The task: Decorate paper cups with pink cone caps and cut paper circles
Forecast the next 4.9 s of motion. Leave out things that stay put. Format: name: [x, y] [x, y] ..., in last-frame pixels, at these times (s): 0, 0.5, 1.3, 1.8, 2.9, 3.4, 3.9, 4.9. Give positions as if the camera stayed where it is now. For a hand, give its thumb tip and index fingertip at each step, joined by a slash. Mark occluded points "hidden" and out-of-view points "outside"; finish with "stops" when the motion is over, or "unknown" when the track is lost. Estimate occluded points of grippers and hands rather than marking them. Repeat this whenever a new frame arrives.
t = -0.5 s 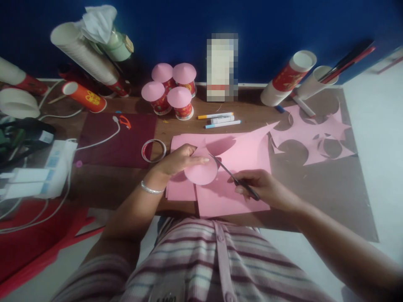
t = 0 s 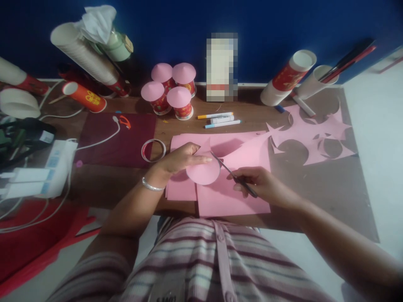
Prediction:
left hand: [214, 163]/[200, 165] [217, 165]/[197, 166] [216, 166]/[201, 168] [216, 165]/[204, 169] [212, 166]/[196, 166] [213, 163]/[211, 164] [212, 164]/[211, 164] [211, 160]/[208, 160]

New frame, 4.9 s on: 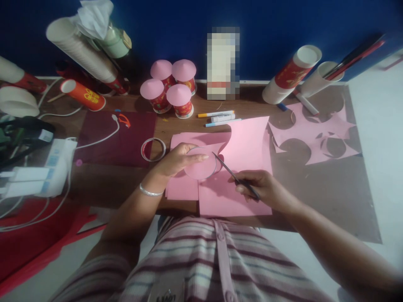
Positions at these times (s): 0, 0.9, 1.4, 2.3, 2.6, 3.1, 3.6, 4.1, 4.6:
left hand: [211, 159]/[208, 160] [213, 162]/[211, 161] [214, 162]/[212, 162] [217, 166]/[217, 161] [216, 167]/[216, 164] [214, 165]/[216, 165] [214, 165]/[215, 161] [212, 164]/[208, 165] [210, 161]/[209, 164]

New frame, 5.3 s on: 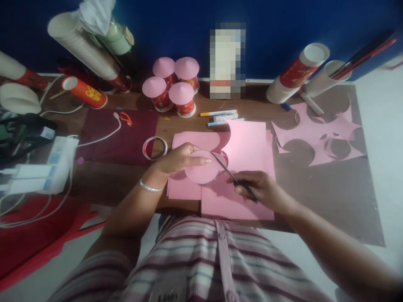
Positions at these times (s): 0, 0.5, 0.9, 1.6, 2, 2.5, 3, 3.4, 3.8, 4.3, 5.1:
left hand: [212, 161]/[210, 164] [212, 160]/[209, 166] [212, 159]/[205, 165] [212, 159]/[193, 163] [212, 157]/[196, 163] [212, 158]/[195, 164] [212, 160]/[195, 166] [213, 162]/[193, 164] [214, 163]/[195, 167] [213, 167]/[205, 171] [214, 167]/[200, 171]

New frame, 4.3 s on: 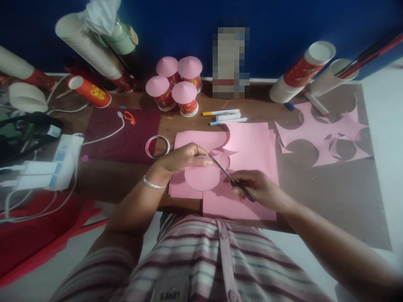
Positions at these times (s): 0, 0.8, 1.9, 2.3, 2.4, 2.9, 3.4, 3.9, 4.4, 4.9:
black-handled scissors: [232, 181] [232, 181] [233, 181] [233, 181] [233, 182] [232, 181] [243, 162] [226, 166] [226, 163] [234, 154]
pink paper circle: [202, 173] [202, 173] [202, 173] [202, 173] [202, 173] [200, 174] [189, 140] [195, 132] [201, 134] [201, 142]
left hand: [215, 165]/[207, 170] [216, 166]/[202, 169] [216, 166]/[205, 170] [216, 166]/[205, 170] [215, 167]/[204, 171] [213, 166]/[199, 170] [186, 138]/[184, 141] [194, 136]/[189, 129] [200, 136]/[197, 129] [191, 143]/[196, 145]
right hand: [229, 193]/[224, 184] [228, 193]/[224, 185] [230, 193]/[225, 187] [231, 192]/[225, 188] [231, 192]/[225, 188] [230, 193]/[224, 187] [243, 169]/[242, 160] [238, 170]/[231, 161] [237, 168]/[229, 158] [237, 160]/[234, 154]

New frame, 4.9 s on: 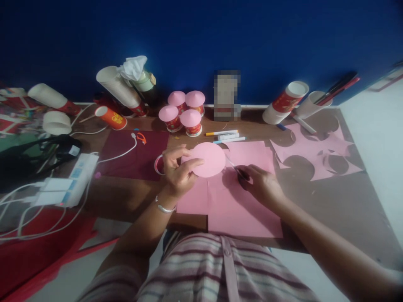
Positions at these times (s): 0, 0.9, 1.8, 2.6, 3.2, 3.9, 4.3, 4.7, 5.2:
black-handled scissors: [237, 169] [237, 158] [260, 164] [278, 158] [243, 173] [250, 168] [227, 205] [233, 173] [247, 165]
pink paper circle: [207, 159] [218, 167] [216, 176] [226, 170] [212, 203] [219, 166] [220, 165] [218, 159] [216, 165]
pink paper sheet with curved cutouts: [242, 186] [242, 186] [244, 186] [242, 177] [226, 183] stops
left hand: [199, 160]/[203, 162] [213, 159]/[213, 160] [213, 177]/[208, 177] [223, 169]/[217, 171] [206, 204]/[201, 202] [217, 164]/[216, 156] [215, 164]/[214, 158] [211, 159]/[211, 153] [209, 166]/[211, 155]
right hand: [239, 175]/[236, 170] [228, 169]/[233, 159] [264, 172]/[262, 165] [277, 169]/[275, 159] [250, 180]/[245, 174] [249, 173]/[250, 163] [242, 205]/[231, 202] [242, 184]/[233, 171] [255, 170]/[251, 164]

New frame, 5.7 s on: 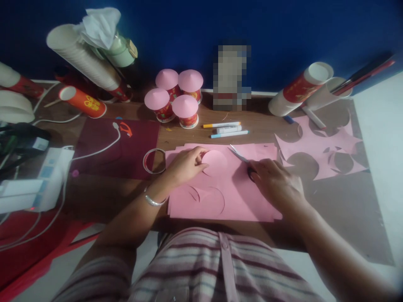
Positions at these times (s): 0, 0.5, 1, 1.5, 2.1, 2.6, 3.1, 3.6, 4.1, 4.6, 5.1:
black-handled scissors: [247, 163] [245, 162] [244, 162] [248, 163] [248, 163] [248, 163] [248, 163] [249, 165] [224, 150] [215, 157] [233, 153]
pink paper circle: [214, 163] [214, 160] [214, 160] [214, 160] [214, 160] [214, 160] [214, 160] [214, 160] [214, 160] [215, 162] [216, 155]
left hand: [206, 166]/[208, 154] [204, 161]/[204, 152] [196, 155]/[197, 153] [181, 163]/[183, 158] [207, 165]/[203, 152] [209, 166]/[207, 150] [204, 167]/[201, 154] [206, 167]/[205, 156] [206, 170]/[204, 153] [209, 170]/[211, 158] [216, 162]/[212, 150]
right hand: [255, 170]/[251, 164] [256, 167]/[254, 164] [251, 165]/[254, 168] [227, 181]/[220, 173] [255, 171]/[256, 167] [255, 170]/[255, 166] [257, 168]/[255, 162] [258, 171]/[255, 167] [228, 160]/[227, 151] [223, 163]/[220, 157] [227, 164]/[231, 151]

